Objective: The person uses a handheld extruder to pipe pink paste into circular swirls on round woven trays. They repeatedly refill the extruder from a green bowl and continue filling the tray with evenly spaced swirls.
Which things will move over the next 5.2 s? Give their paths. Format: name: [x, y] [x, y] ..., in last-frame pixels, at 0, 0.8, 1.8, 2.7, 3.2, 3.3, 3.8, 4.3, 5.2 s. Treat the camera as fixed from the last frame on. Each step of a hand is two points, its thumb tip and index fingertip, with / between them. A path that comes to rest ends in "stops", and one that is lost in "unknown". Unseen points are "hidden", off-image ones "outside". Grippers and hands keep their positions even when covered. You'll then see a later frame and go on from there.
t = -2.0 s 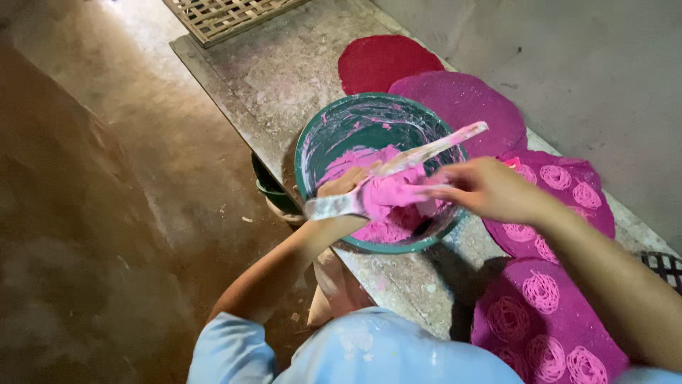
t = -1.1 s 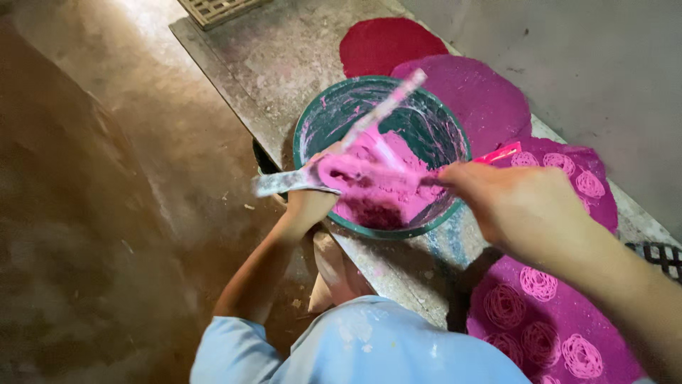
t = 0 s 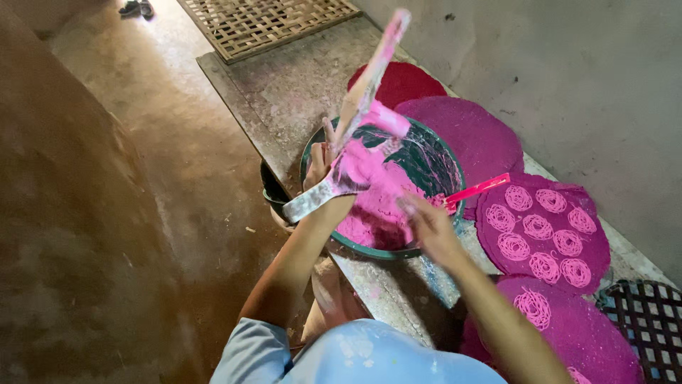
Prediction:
wooden extruder barrel with handles: [350, 171] [354, 175] outside outside outside outside outside outside outside
wooden extruder plunger with handles: [362, 96] [337, 220] outside outside outside outside outside outside outside
wooden spatula stick: [392, 192] [393, 254] stops
round magenta mesh with swirls: [554, 336] [554, 336] [554, 336] outside outside stops
left hand: [357, 168]/[338, 135] [336, 257]/[345, 259] outside [547, 367]/[554, 365] outside/[550, 379] outside [537, 328]/[542, 338] [539, 330]/[548, 343] outside
right hand: [409, 211]/[398, 196] [429, 258]/[446, 215] outside outside outside outside outside outside outside

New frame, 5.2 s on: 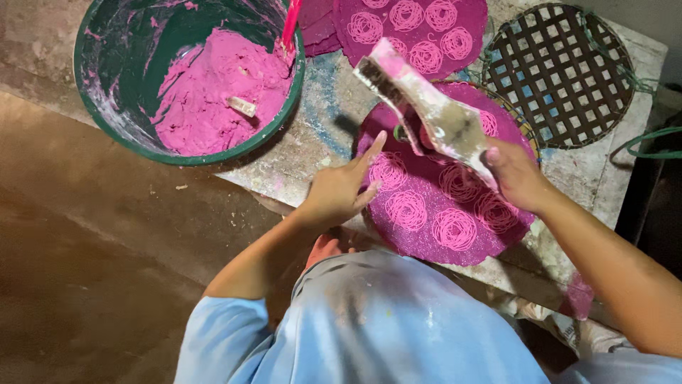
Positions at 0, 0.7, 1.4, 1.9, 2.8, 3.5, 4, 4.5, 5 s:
wooden extruder barrel with handles: [413, 128] [419, 100] [437, 83] [445, 73] [470, 70] [486, 49] [534, 32] [595, 152] [573, 219]
wooden extruder plunger with handles: [448, 123] [444, 89] [459, 68] [466, 65] [488, 65] [501, 43] [544, 28] [569, 147] [549, 206]
left hand: [380, 185]/[379, 132] [365, 7]/[375, 23] outside/[394, 1] [412, 45]/[409, 64] outside outside [472, 24]/[462, 16] [357, 150]/[360, 135] [368, 158]/[369, 144]
right hand: [494, 150]/[465, 158] [478, 102]/[468, 107] [499, 81]/[495, 82] [506, 83]/[492, 109] [520, 74]/[513, 87] [544, 53]/[534, 73] [580, 45]/[562, 57] [579, 172]/[610, 172] [556, 244]/[585, 235]

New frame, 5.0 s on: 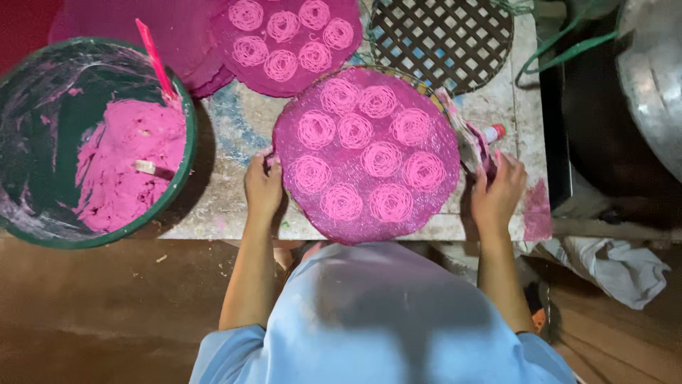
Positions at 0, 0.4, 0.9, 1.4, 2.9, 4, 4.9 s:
round magenta mesh with swirls: [365, 155] [365, 154] [367, 151] [369, 148] [362, 154] [471, 0] [455, 21]
round woven bamboo tray: [370, 149] [374, 143] [374, 143] [374, 143] [374, 143] [374, 143] [375, 133]
left hand: [277, 156]/[274, 143] [278, 155]/[273, 153] [280, 158]/[274, 157] [280, 155]/[276, 155] [270, 153]/[270, 151] outside [322, 152]/[306, 148]
right hand: [476, 169]/[494, 151] [444, 135]/[447, 121] [447, 127]/[455, 121] [445, 127]/[450, 121] [438, 138]/[450, 131] outside [465, 149]/[501, 113]

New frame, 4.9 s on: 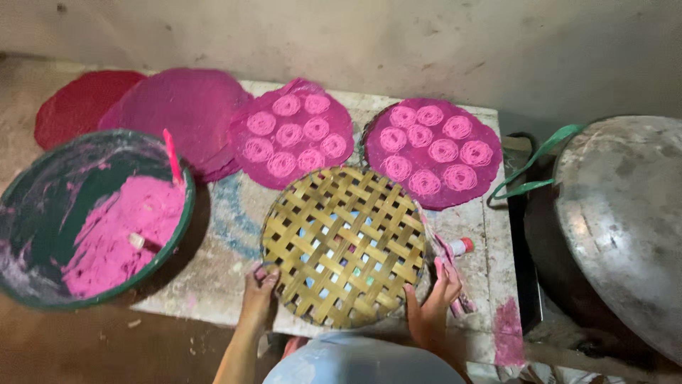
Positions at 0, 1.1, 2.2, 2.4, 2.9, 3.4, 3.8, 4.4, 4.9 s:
wooden extruder barrel with handles: [448, 254] [448, 254] [448, 254] [448, 254] [448, 254] [448, 254] [455, 248] [177, 356] outside
wooden extruder plunger with handles: [439, 259] [439, 259] [439, 259] [439, 259] [439, 259] [439, 259] [437, 244] outside [127, 302]
wooden spatula stick: [137, 241] [137, 241] [137, 241] [137, 241] [137, 241] [137, 241] [137, 241] [137, 241] [122, 236]
plain round magenta mesh: [181, 117] [181, 117] [121, 98] [134, 86] [315, 202] [314, 267] [309, 247] stops
round woven bamboo tray: [343, 245] [304, 258] stops
left hand: [277, 266]/[266, 258] outside outside outside [180, 298]/[182, 274] [229, 306]/[216, 276] [182, 324]/[168, 297] outside/[58, 381] outside
right hand: [407, 286]/[439, 258] [148, 189]/[146, 167] [60, 83]/[47, 80] [67, 50]/[43, 46] [297, 299]/[278, 296] [385, 331]/[394, 316] [416, 307]/[440, 297] outside/[17, 364] [10, 299]/[10, 286]

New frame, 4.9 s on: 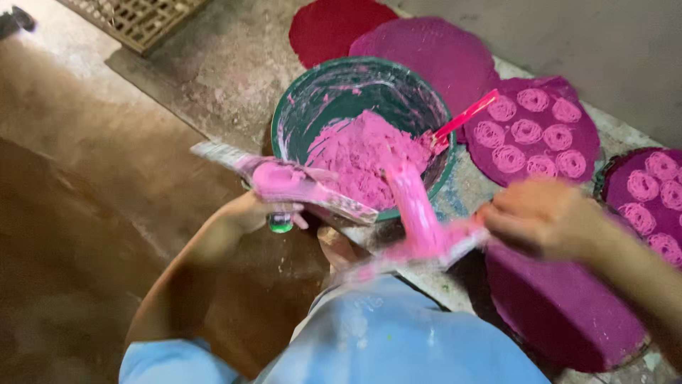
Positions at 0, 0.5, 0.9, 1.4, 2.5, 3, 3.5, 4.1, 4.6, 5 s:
wooden extruder barrel with handles: [279, 183] [290, 151] [299, 147] [302, 145] [344, 151] [338, 145] [337, 139] [341, 142] [339, 140] [330, 136]
wooden extruder plunger with handles: [421, 251] [312, 85] [307, 84] [307, 84] [370, 92] [364, 68] [352, 62] [360, 67] [358, 67] [341, 68]
wooden spatula stick: [385, 177] [380, 166] [375, 157] hidden [359, 128] [373, 128] [371, 101] [372, 128] [362, 115] [338, 101]
left hand: [298, 219]/[327, 193] [310, 156]/[305, 143] [305, 141]/[295, 130] [304, 140]/[294, 129] [352, 153]/[349, 142] [354, 149]/[352, 135] [353, 148]/[348, 136] [355, 149]/[350, 134] [351, 150]/[348, 137] [342, 146]/[338, 138]
right hand: [477, 236]/[480, 223] [378, 174]/[405, 167] [380, 157]/[403, 153] [350, 174]/[352, 169] [421, 166]/[399, 138] [409, 162]/[402, 169] [402, 164]/[401, 158] [392, 160]/[384, 169] [387, 157]/[379, 166] [377, 160]/[379, 155]

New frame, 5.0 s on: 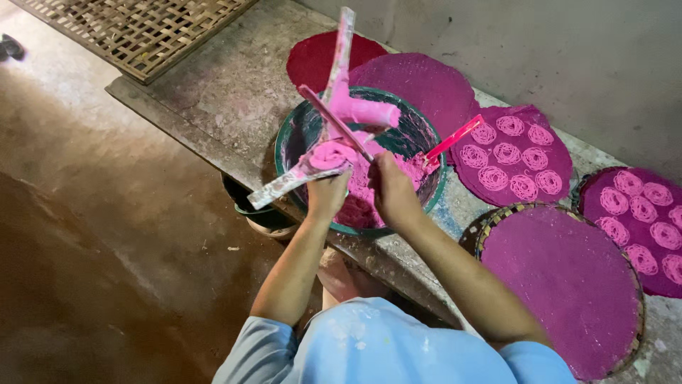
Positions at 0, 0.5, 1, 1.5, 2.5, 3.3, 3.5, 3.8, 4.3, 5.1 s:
wooden extruder barrel with handles: [328, 158] [333, 158] [331, 141] [363, 185] [458, 258] [647, 370] [622, 380] [608, 344] [582, 337] [573, 322]
wooden extruder plunger with handles: [339, 96] [334, 74] [343, 89] [404, 129] [609, 222] outside outside [658, 329] [621, 318] [600, 303]
wooden spatula stick: [338, 125] [399, 135] [397, 156] [407, 188] [410, 208] stops
left hand: [344, 164]/[341, 157] [345, 149]/[338, 111] [352, 152]/[338, 127] [369, 176]/[352, 130] [445, 285]/[467, 272] outside/[673, 363] outside [645, 378]/[631, 334] [553, 251]/[563, 252] [520, 226]/[533, 236]
right hand: [378, 176]/[379, 171] [426, 175]/[428, 159] [414, 192]/[408, 171] [427, 197]/[418, 196] [627, 244]/[576, 192] outside outside outside/[663, 352] [656, 360]/outside [633, 338]/[616, 378]

